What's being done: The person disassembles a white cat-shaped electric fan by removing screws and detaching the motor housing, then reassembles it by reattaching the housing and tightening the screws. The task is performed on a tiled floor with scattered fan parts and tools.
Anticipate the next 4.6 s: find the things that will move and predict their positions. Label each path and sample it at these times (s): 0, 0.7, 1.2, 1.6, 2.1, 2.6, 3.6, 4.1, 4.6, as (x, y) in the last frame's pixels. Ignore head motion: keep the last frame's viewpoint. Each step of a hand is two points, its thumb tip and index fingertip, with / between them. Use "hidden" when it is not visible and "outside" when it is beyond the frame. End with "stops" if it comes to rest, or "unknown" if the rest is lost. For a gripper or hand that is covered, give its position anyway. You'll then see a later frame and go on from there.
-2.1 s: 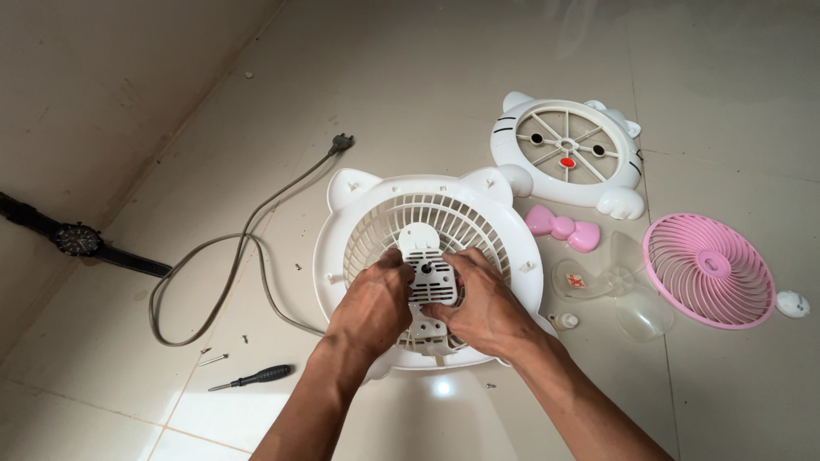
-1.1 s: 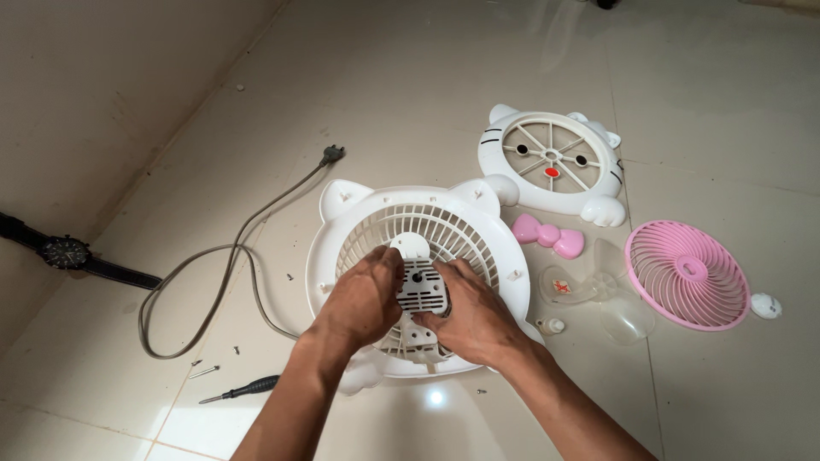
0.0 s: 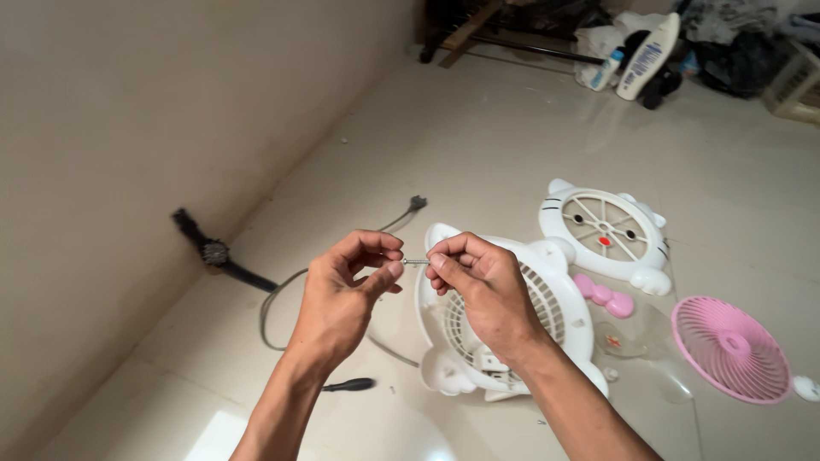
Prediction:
white slotted motor cover: (487, 348) (487, 348) (487, 348) (487, 348) (487, 348) (487, 348) (506, 312) (506, 309) (528, 285)
long silver screw: (415, 261) (310, 302) (317, 354) (318, 352) (319, 358) stops
left hand: (400, 265)/(399, 254) (266, 306)/(263, 298) (258, 353)/(265, 349) (260, 363)/(267, 359) (286, 336)/(285, 321) (431, 299)/(416, 254) (484, 334)/(481, 282) (483, 328)/(484, 285) (501, 312)/(499, 255)
right hand: (436, 255)/(428, 260) (290, 302)/(290, 296) (305, 351)/(304, 351) (311, 356)/(311, 351) (310, 326)/(309, 306) (492, 269)/(499, 238) (519, 348)/(520, 284) (518, 343)/(522, 283) (541, 328)/(542, 257)

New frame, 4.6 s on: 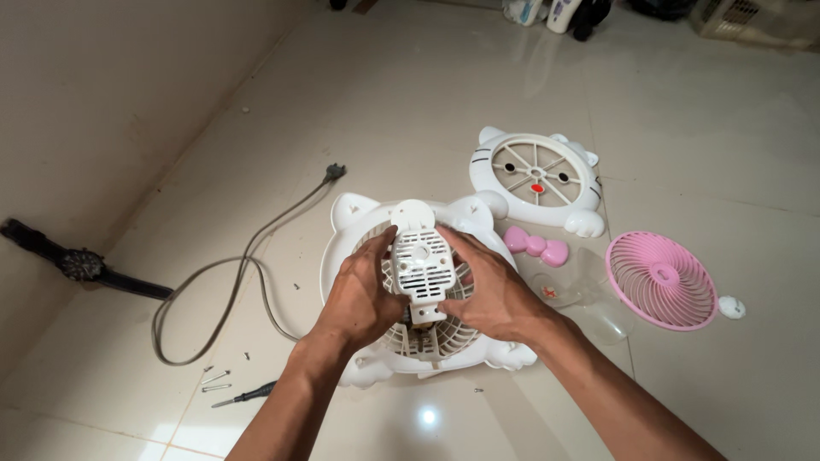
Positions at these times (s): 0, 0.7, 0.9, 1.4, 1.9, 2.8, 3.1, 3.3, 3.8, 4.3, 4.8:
white slotted motor cover: (422, 261) (532, 201) (595, 187) (746, 223) (712, 310) (689, 388) (685, 387) (685, 386) (675, 376) stops
left hand: (396, 297)/(390, 228) (520, 271)/(518, 157) (590, 265)/(590, 148) (761, 283)/(766, 189) (715, 343)/(723, 286) (699, 418)/(709, 391) (689, 413)/(686, 364) (688, 407)/(681, 354) (653, 318)/(653, 254) (374, 272)/(359, 214) (339, 284)/(334, 270)
right hand: (442, 309)/(439, 224) (582, 297)/(597, 147) (669, 301)/(695, 134) outside (768, 380)/(802, 300) (721, 443)/(745, 381) (722, 440)/(754, 380) (729, 428)/(764, 379) (715, 346)/(748, 293) (531, 292)/(547, 259) (517, 278)/(519, 270)

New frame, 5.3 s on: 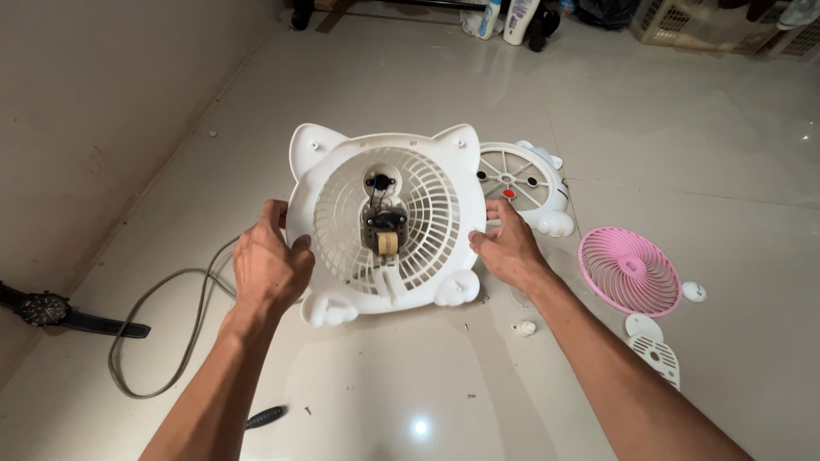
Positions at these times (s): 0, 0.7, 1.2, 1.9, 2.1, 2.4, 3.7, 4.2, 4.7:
white cat-shaped fan body with motor: (387, 220) (388, 195) (387, 200) (378, 201) stops
left hand: (305, 242)/(288, 216) (310, 220)/(294, 193) (307, 230)/(292, 204) (197, 251)/(209, 242) (179, 278)/(189, 269) (179, 302)/(193, 294) (198, 290)/(206, 282) (291, 245)/(294, 239) (299, 241)/(297, 236)
right hand: (473, 237)/(483, 211) (469, 230)/(480, 189) (471, 235)/(480, 198) (400, 261)/(399, 261) (318, 293)/(317, 289) (257, 304)/(257, 296) (265, 300)/(266, 299) (338, 286)/(336, 289) (339, 287)/(338, 291)

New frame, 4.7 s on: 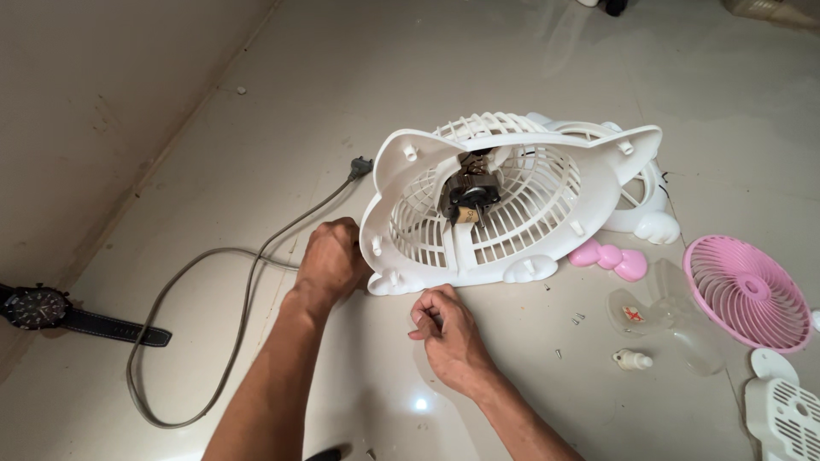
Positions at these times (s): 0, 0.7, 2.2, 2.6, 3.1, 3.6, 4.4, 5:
small dark screw: (576, 457) (576, 457) (576, 457) (576, 457) (575, 418) (573, 381) (599, 370) hidden
small dark screw: (372, 453) (372, 453) (372, 453) (372, 453) (372, 453) (395, 434) (430, 405) (573, 352)
left hand: (368, 252)/(363, 245) (329, 273)/(333, 269) (583, 367)/(591, 353) (607, 378)/(614, 370) (600, 417)/(611, 403) (509, 354)/(508, 342) (438, 451)/(455, 434) (587, 377)/(593, 364)
right hand: (420, 317)/(419, 322) (425, 315)/(421, 318) (615, 333)/(604, 320) (638, 343)/(624, 336) (678, 337)/(670, 333) (611, 422)/(590, 388) (621, 408)/(621, 402) (662, 430)/(658, 423)

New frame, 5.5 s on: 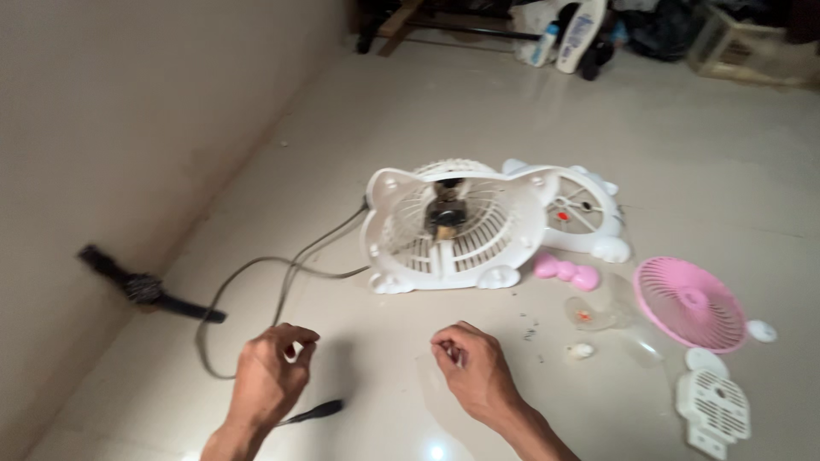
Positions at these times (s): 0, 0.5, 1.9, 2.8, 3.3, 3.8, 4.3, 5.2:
left hand: (311, 347)/(316, 335) (196, 389)/(208, 377) (214, 398)/(214, 375) (483, 320)/(455, 234) (641, 377)/(636, 256) (700, 448)/(707, 332) outside/(713, 341) (642, 422)/(679, 299)
right hand: (435, 350)/(436, 348) (287, 378)/(289, 380) (291, 353)/(294, 332) (800, 368)/outside outside outside outside outside

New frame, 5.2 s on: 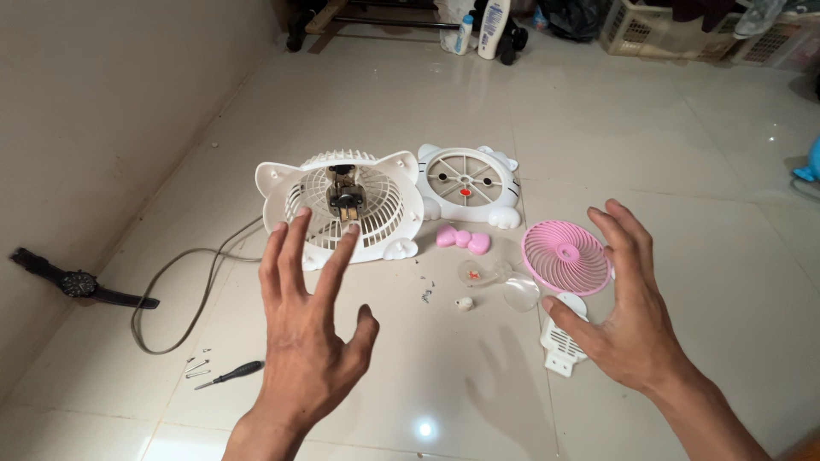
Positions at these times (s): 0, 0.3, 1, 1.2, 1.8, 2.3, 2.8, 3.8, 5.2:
white cat-shaped fan body with motor: (342, 205) (342, 205) (342, 205) (331, 201) (335, 230) (334, 264) (337, 268) (345, 270) (345, 270)
left hand: (364, 315)/(356, 232) (306, 264)/(273, 186) (272, 244)/(232, 194) (272, 247)/(235, 196) (245, 265)/(232, 202) (237, 286)/(233, 237) (243, 282)/(240, 242) (278, 258)/(263, 220) (561, 334)/(557, 309)
right hand: (550, 301)/(595, 211) (486, 240)/(518, 178) (398, 216)/(407, 183) (397, 218)/(401, 189) (406, 229)/(402, 211) (409, 253)/(400, 241) (406, 250)/(401, 238) (417, 236)/(433, 206) (607, 346)/(613, 330)

